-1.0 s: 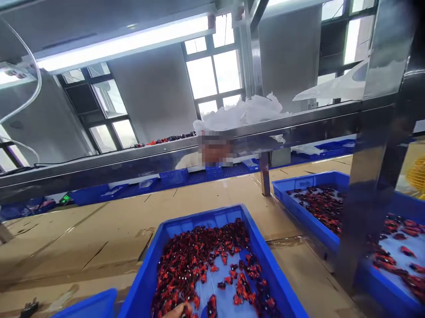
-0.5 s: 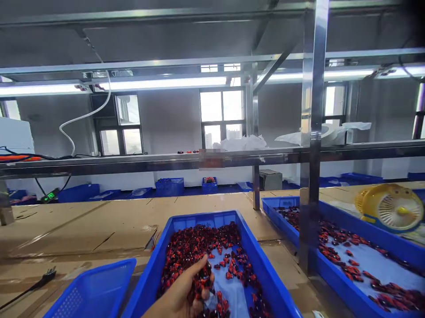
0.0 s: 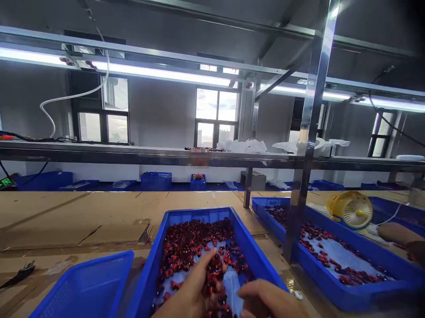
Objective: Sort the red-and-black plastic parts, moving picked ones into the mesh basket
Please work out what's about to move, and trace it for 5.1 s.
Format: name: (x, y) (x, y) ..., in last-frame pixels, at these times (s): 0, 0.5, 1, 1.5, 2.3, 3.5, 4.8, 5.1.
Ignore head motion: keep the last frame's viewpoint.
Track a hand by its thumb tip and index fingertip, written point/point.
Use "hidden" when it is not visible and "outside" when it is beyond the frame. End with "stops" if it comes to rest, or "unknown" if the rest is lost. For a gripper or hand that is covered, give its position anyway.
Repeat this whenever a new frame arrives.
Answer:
handful of red-and-black plastic parts: (212, 277) (204, 261) (207, 258) (207, 261) (209, 263) (207, 264) (207, 270) (207, 273)
small bunch of red-and-black plastic parts: hidden (214, 248) (224, 247) (227, 247) (234, 249) (240, 253) (234, 260) (230, 267)
left hand: (217, 247)/(222, 261) (208, 236)/(211, 254) (212, 239)/(216, 251) (212, 242)/(218, 253) (211, 238)/(216, 247) (202, 235)/(215, 254) (202, 234)/(214, 263) (200, 236)/(214, 265)
right hand: (231, 293)/(226, 273) (215, 253)/(214, 249) (226, 252)/(225, 249) (230, 245)/(223, 245) (234, 243)/(232, 251) (232, 240)/(228, 251) (231, 247)/(227, 258) (216, 267)/(217, 270)

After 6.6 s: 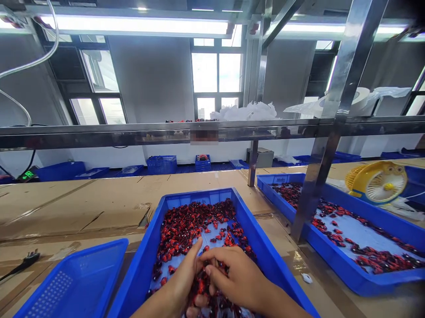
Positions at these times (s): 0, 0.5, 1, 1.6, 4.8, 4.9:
handful of red-and-black plastic parts: (201, 284) (201, 275) (203, 269) (202, 269) hidden hidden
small bunch of red-and-black plastic parts: (235, 257) (237, 251) (225, 256) (229, 250) (75, 286) (75, 286)
left hand: (202, 236)/(217, 277) (210, 255)/(219, 260) (202, 239)/(211, 240) (207, 238)/(216, 255) unknown
right hand: (210, 268)/(198, 262) (228, 233)/(221, 249) (205, 262)/(210, 261) (216, 248)/(216, 246) (75, 234)/(84, 237) (108, 225)/(116, 229)

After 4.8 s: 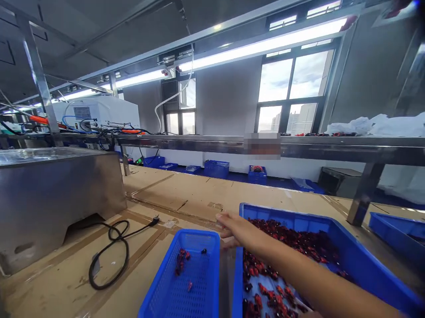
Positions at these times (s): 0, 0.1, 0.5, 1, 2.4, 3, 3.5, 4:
handful of red-and-black plastic parts: hidden hidden hidden hidden (315, 271) (350, 277) (334, 277) (323, 276)
right hand: (217, 218)/(216, 222) (245, 220)/(243, 225) (317, 274)/(315, 276) (322, 251)/(317, 242) (343, 280)/(339, 276) unknown

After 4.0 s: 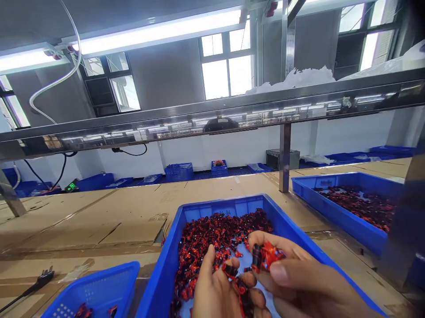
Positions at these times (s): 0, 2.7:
left hand: (214, 245)/(239, 265) (205, 249)/(238, 264)
right hand: (268, 269)/(254, 253) (250, 307)/(237, 278)

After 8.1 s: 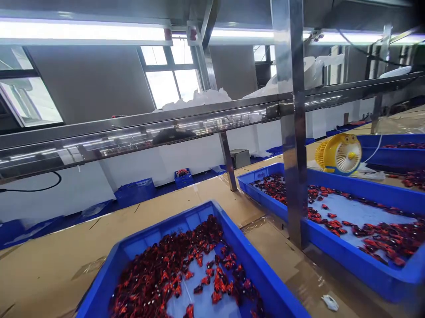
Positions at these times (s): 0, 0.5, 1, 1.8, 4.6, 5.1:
handful of red-and-black plastic parts: hidden outside outside outside (163, 317) outside

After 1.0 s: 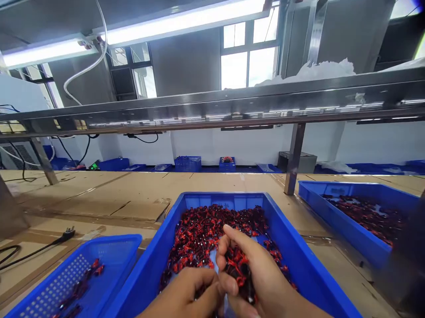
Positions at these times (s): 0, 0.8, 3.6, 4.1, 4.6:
handful of red-and-black plastic parts: (237, 268) (233, 271) (235, 249) (224, 250) (230, 259)
right hand: (223, 226)/(219, 254) (222, 232)/(217, 247) (217, 237)/(219, 248) (221, 233)/(215, 247) (216, 225)/(215, 244)

